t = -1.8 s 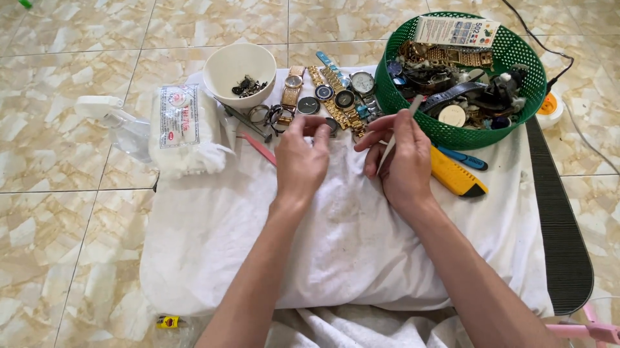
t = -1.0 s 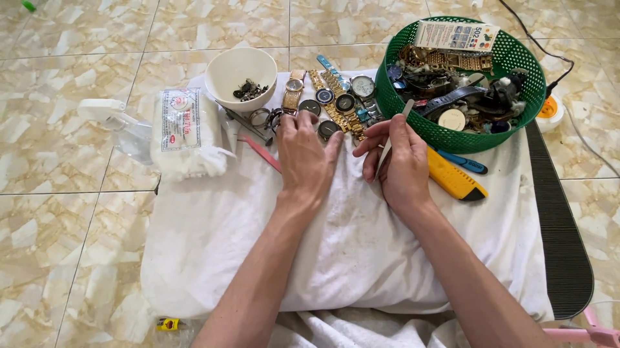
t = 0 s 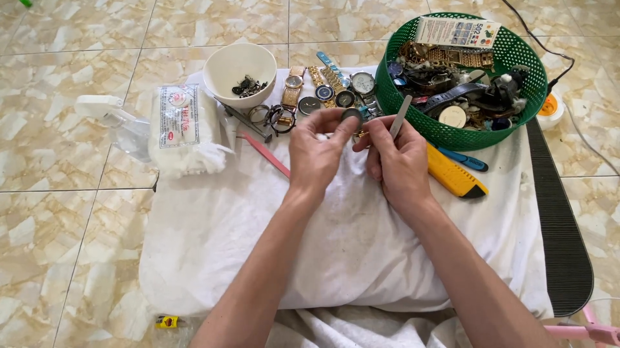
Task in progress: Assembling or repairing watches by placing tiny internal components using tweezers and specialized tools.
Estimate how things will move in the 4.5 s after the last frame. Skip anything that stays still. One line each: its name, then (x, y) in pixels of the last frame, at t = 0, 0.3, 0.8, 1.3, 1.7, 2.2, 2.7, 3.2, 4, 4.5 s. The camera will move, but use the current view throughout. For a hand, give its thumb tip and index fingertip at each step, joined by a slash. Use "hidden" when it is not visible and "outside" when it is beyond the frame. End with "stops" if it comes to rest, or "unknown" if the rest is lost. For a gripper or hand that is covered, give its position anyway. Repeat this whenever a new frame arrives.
gold watch case with black dial: (352, 119) (358, 124) (356, 125) (356, 126) (347, 132) (341, 135) (353, 123) (359, 120) (356, 127) (351, 125)
silver metal tweezers: (397, 123) (397, 123) (397, 124) (397, 125) (392, 132) (392, 128) (405, 124) (407, 124) (409, 129) (405, 131)
small white cotton wad: (323, 137) (322, 140) (322, 145) (321, 145) (323, 148) (329, 153) (336, 155) (342, 160) stops
left hand: (357, 120)/(347, 115) (349, 115)/(353, 126) (346, 113)/(354, 131) (345, 116)/(353, 132) (345, 121)/(355, 122) (313, 110)/(347, 115) (340, 135)/(348, 98) (350, 130)/(351, 96) (347, 124)/(354, 109) (336, 112)/(355, 100)
right hand: (376, 121)/(369, 127) (370, 125)/(369, 127) (375, 126)/(371, 128) (378, 125)/(371, 128) (346, 149)/(354, 129) (355, 140)/(358, 120) (384, 123)/(373, 121) (388, 120)/(377, 124) (366, 134)/(372, 123) (353, 137)/(361, 127)

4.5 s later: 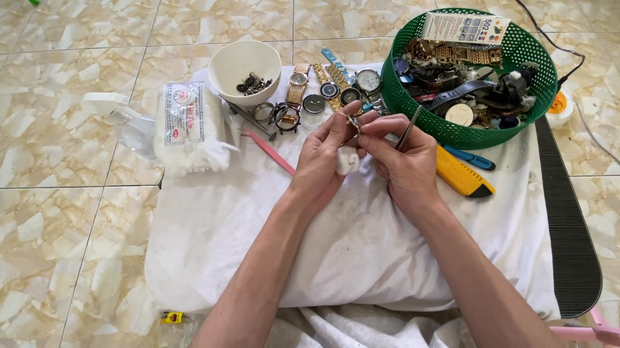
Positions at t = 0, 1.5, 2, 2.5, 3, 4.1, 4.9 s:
left hand: (339, 111)/(358, 99) (345, 111)/(360, 112) (339, 116)/(357, 107) (341, 115)/(360, 96) (345, 120)/(358, 99) (350, 125)/(345, 109) (356, 131)/(346, 115)

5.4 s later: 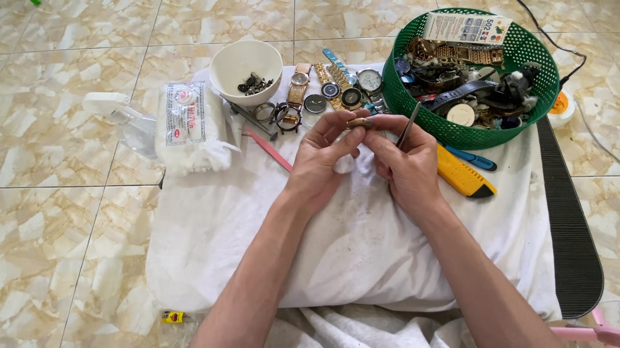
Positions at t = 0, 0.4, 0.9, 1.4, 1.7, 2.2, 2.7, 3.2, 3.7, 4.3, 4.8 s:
gold watch case with black dial: (358, 123) (355, 114) (338, 114) (346, 118) (349, 118) (349, 122) (338, 122) (307, 125) (327, 120) (333, 121) (335, 124)
silver metal tweezers: (408, 128) (401, 115) (367, 147) (365, 152) (365, 152) (365, 152) (365, 152) (365, 152) (365, 152) hidden hidden
yellow utility knife: (455, 171) (455, 171) (455, 171) (455, 171) (455, 171) (455, 171) (455, 171) (424, 146) (406, 145) (397, 169) (388, 193)
small white cotton wad: (344, 164) hidden hidden hidden hidden hidden (334, 167) (332, 164) (329, 161) (338, 161) hidden
left hand: (361, 129)/(352, 115) (361, 116)/(352, 113) (344, 116)/(338, 114) (352, 122)/(346, 116) (352, 123)/(346, 114) (353, 126)/(346, 117) (301, 106)/(354, 119) (287, 100)/(319, 115) (310, 95)/(334, 112) (310, 101)/(347, 111) (313, 100)/(356, 110)
right hand: (367, 137)/(372, 123) (381, 117)/(375, 108) (366, 154)/(364, 143) (358, 131)/(358, 113) (361, 129)/(361, 117) (358, 132)/(359, 118) (347, 131)/(347, 121) (403, 142)/(412, 130) (388, 154)/(399, 128) (361, 134)/(348, 125) (349, 144)/(337, 121)

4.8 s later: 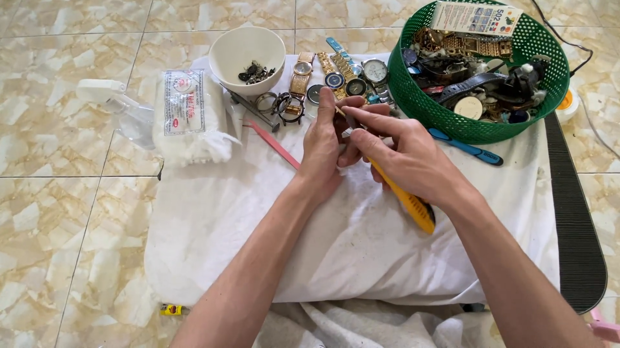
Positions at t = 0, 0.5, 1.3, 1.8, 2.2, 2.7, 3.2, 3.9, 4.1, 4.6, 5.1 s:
gold watch case with black dial: (340, 115) (345, 124) (344, 126) (344, 128) (344, 128) (344, 128) (340, 124) (338, 120) (331, 117) (332, 117) (335, 120)
yellow utility knife: (397, 189) (424, 208) (427, 213) (425, 211) (424, 208) (413, 208) (413, 220) (414, 216) (393, 184) hidden hidden
left hand: (318, 89)/(363, 101) (328, 92)/(369, 108) (329, 97)/(367, 108) (326, 98)/(368, 111) (325, 98)/(368, 112) (326, 100)/(367, 115) (322, 100)/(364, 108) (317, 97)/(362, 106) (305, 98)/(352, 102) (304, 97)/(353, 106) (311, 96)/(357, 107)
right hand: (355, 137)/(342, 113) (354, 140)/(344, 113) (351, 141)/(342, 114) (350, 139)/(338, 112) (350, 139)/(337, 111) (350, 142)/(338, 116) (343, 140)/(336, 107) (345, 144)/(339, 103) (354, 153)/(353, 137) (367, 120)/(348, 98) (351, 133)/(335, 110)

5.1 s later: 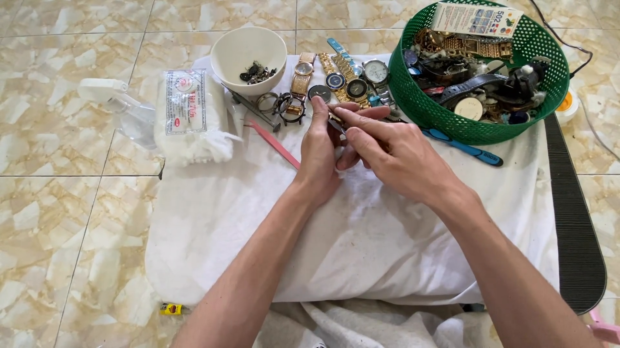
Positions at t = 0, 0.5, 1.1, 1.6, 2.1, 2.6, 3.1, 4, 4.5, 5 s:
gold watch case with black dial: (334, 121) (334, 121) (331, 128) (330, 126) (333, 127) (342, 119) (341, 120) (356, 101) stops
yellow utility knife: hidden hidden (372, 147) (369, 147) (370, 142) (383, 125) (381, 124) (391, 129) (396, 137) (395, 135)
left hand: (311, 96)/(356, 108) (311, 98)/(358, 107) (311, 100)/(352, 106) (307, 98)/(351, 104) (314, 99)/(360, 106) (321, 101)/(361, 111) (320, 100)/(361, 108) (346, 103)/(351, 97) (347, 106)/(352, 81) (345, 108)/(351, 85)
right hand: (351, 133)/(335, 111) (350, 132)/(337, 113) (345, 141)/(331, 114) (343, 140)/(330, 110) (340, 144)/(332, 105) (349, 129)/(347, 118) (353, 130)/(349, 122) (359, 132)/(365, 98) (366, 143)/(360, 97) (367, 137)/(360, 98)

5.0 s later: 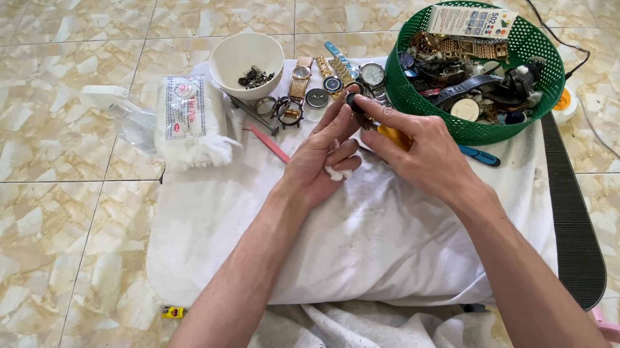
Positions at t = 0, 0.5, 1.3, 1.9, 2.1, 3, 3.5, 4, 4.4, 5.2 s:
gold watch case with black dial: (355, 102) (353, 103) (355, 98) (356, 103) (365, 107) (388, 96) (391, 96) (387, 99) (380, 108) (365, 118)
gold watch case back: hidden hidden hidden hidden hidden (361, 112) (353, 128) (354, 150) stops
yellow utility knife: (392, 136) (391, 137) (393, 131) (398, 125) (407, 117) (436, 128) (431, 138) (427, 139) (422, 148) (412, 152)
left hand: (342, 110)/(348, 88) (339, 108)/(349, 90) (339, 106)/(346, 92) (343, 107)/(351, 87) (350, 113)/(357, 92) (350, 108)/(357, 92) (361, 139)/(343, 117) (359, 164)/(347, 153) (356, 162)/(348, 153) (348, 142)/(337, 106)
right hand: (365, 139)/(357, 100) (363, 140)/(354, 99) (365, 132)/(357, 92) (367, 135)/(369, 95) (367, 122)/(375, 92) (407, 91)/(405, 95) (413, 90)/(408, 105) (407, 94)/(405, 108) (399, 103)/(396, 118) (380, 110)/(380, 122)

